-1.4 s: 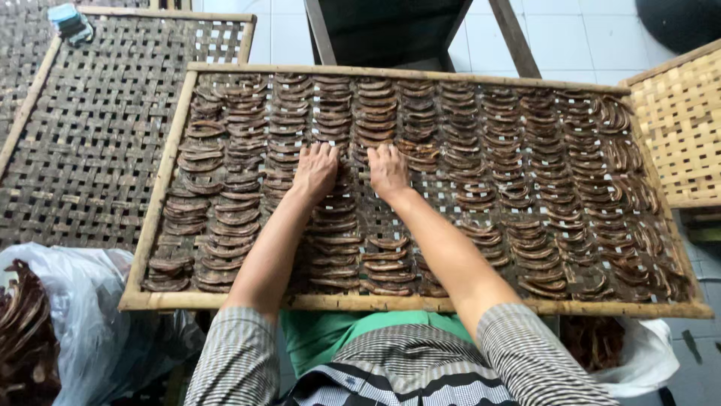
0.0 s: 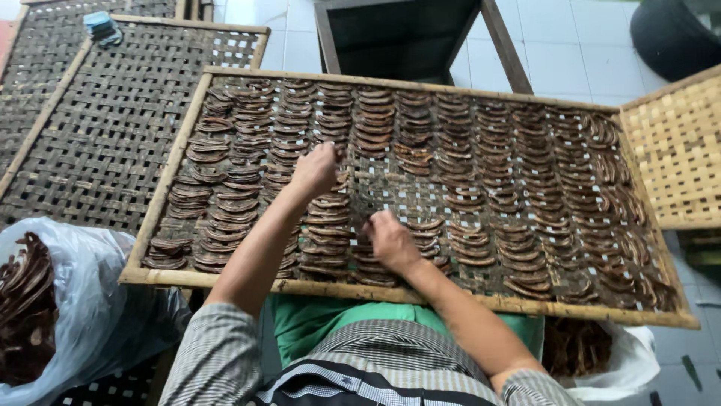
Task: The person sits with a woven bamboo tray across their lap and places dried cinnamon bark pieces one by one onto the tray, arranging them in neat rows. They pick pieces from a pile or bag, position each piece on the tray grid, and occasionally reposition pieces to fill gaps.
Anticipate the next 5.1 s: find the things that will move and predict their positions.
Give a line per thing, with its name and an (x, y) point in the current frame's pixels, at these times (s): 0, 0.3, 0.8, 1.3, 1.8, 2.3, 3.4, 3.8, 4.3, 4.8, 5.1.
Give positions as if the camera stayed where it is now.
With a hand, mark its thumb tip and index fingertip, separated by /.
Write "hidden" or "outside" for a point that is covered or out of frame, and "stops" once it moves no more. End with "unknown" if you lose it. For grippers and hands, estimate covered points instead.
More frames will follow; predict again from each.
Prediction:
small bunch of dried brown bark pieces: (337, 155) (360, 184) (379, 197) (400, 211) (421, 226) (427, 227) (410, 218) (384, 205) (252, 214) (90, 225) (7, 280)
bunch of curved dried brown bark pieces: (365, 227) (453, 190) (410, 242) (414, 241) (460, 234) (472, 231) (451, 234) (437, 216) (277, 219) (90, 222) (11, 275)
left hand: (338, 159)/(332, 152) (363, 188)/(366, 190) (385, 250)/(387, 243) (374, 256)/(379, 246) (438, 230)/(432, 219) (442, 237)/(434, 229) (415, 212)/(415, 211) (386, 195)/(385, 186) (379, 185)/(385, 192) (65, 214)/(84, 208) (10, 261)/outside
right hand: (368, 223)/(373, 221) (445, 176)/(439, 186) (424, 235)/(412, 228) (423, 239)/(416, 229) (462, 219)/(461, 216) (474, 229)/(473, 219) (458, 211)/(457, 208) (451, 190)/(451, 188) (397, 202)/(374, 194) (467, 190)/(452, 185) (488, 198)/(474, 196)

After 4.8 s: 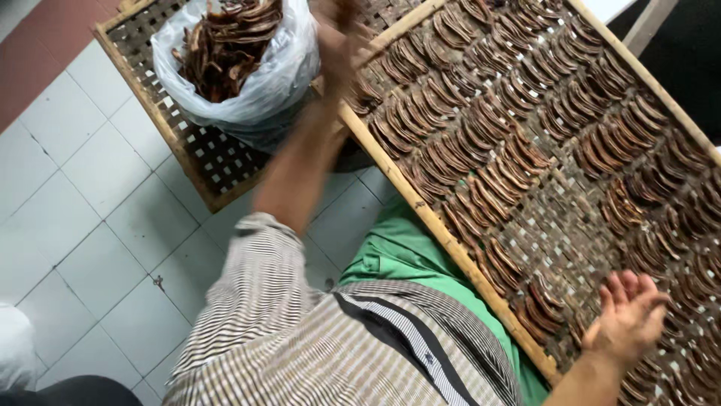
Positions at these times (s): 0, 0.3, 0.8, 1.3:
small bunch of dried brown bark pieces: (341, 20) (249, 12) hidden hidden
bunch of curved dried brown bark pieces: (344, 18) (254, 9) hidden hidden
left hand: outside outside (443, 128)/(447, 119) (522, 157)/(535, 150)
right hand: (669, 299)/(645, 274) (667, 319)/(645, 300) (562, 301)/(568, 289) (548, 295)/(552, 285)

